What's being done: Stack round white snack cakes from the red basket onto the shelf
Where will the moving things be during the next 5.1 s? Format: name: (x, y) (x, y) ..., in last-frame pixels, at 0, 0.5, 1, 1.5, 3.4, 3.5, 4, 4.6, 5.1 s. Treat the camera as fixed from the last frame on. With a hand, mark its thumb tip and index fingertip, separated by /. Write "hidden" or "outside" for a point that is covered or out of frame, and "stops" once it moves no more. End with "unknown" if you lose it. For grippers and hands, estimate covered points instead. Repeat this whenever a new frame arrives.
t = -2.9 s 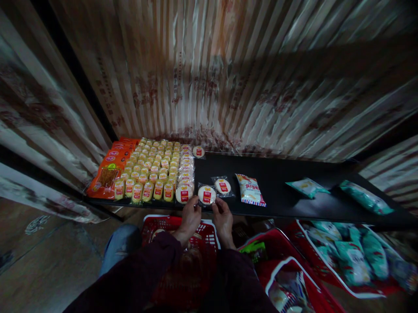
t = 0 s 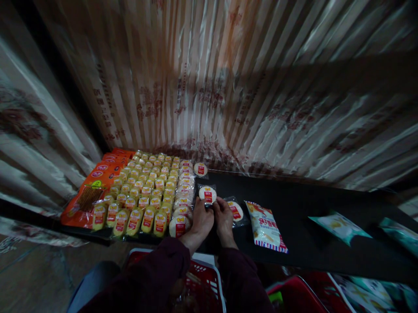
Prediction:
round white wrapped snack cake with red label: (208, 195) (207, 189) (207, 183) (205, 179) (203, 175) stops
round white wrapped snack cake with red label: (234, 211) (234, 211) (234, 211) (234, 211) (234, 211) (234, 211) (234, 211) (228, 232) (213, 241)
left hand: (208, 211)/(210, 202) (210, 204)/(212, 197) (209, 197)/(211, 190) (210, 193)/(210, 185) (213, 187)/(215, 180) (211, 188)/(214, 180) (213, 195)/(214, 191) (216, 224)/(218, 219) (213, 253)/(213, 235)
right hand: (215, 202)/(214, 198) (213, 196)/(214, 193) (213, 190)/(213, 188) (212, 187)/(211, 184) unknown

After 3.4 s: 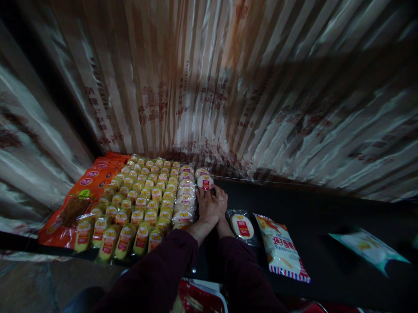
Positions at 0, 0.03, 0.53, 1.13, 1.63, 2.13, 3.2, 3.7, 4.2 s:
round white wrapped snack cake with red label: (242, 227) (242, 227) (242, 227) (235, 254) (219, 272) (219, 302) outside outside outside
left hand: (216, 197)/(218, 188) (214, 198)/(217, 189) (216, 207)/(218, 202) (220, 243)/(223, 235) (219, 282)/(217, 257) (209, 294)/(210, 261) unknown

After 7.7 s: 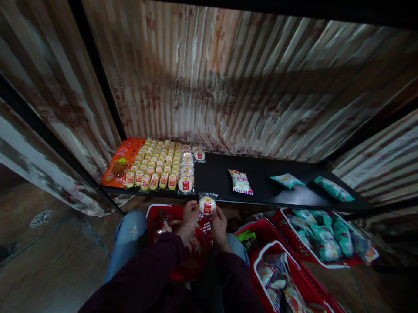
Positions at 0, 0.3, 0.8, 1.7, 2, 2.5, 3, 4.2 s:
round white wrapped snack cake with red label: (207, 206) (209, 196) (208, 187) (209, 176) (208, 174) (206, 168) (205, 165) (202, 161)
left hand: (200, 209)/(197, 204) (200, 203)/(202, 198) (201, 195)/(203, 189) (202, 184)/(205, 178) (202, 181)/(204, 175) (203, 174)/(203, 170) (204, 171)/(203, 167) (204, 167)/(205, 164)
right hand: (213, 208)/(211, 204) (214, 199)/(213, 196) (214, 190)/(213, 187) (214, 179)/(213, 179) (213, 177)/(212, 176) (211, 171)/(210, 170) (210, 168)/(209, 168) (207, 165)/(207, 163)

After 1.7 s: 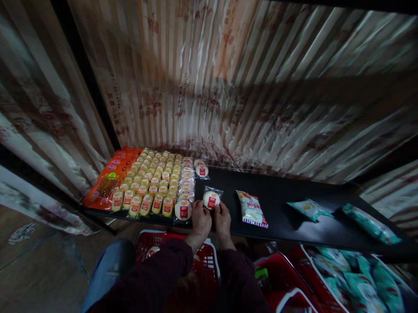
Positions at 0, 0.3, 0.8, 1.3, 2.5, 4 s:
round white wrapped snack cake with red label: (212, 200) (210, 196) (208, 188) (208, 184) (204, 177) (203, 177)
left hand: (202, 211)/(206, 203) (203, 206)/(205, 198) (204, 195)/(204, 190) (205, 191)/(205, 186) (206, 185)/(207, 181) (208, 187)/(206, 181)
right hand: (218, 205)/(216, 201) (216, 200)/(215, 198) (214, 192)/(213, 190) (213, 188)/(212, 186) (209, 182)/(210, 179) (208, 184)/(210, 177)

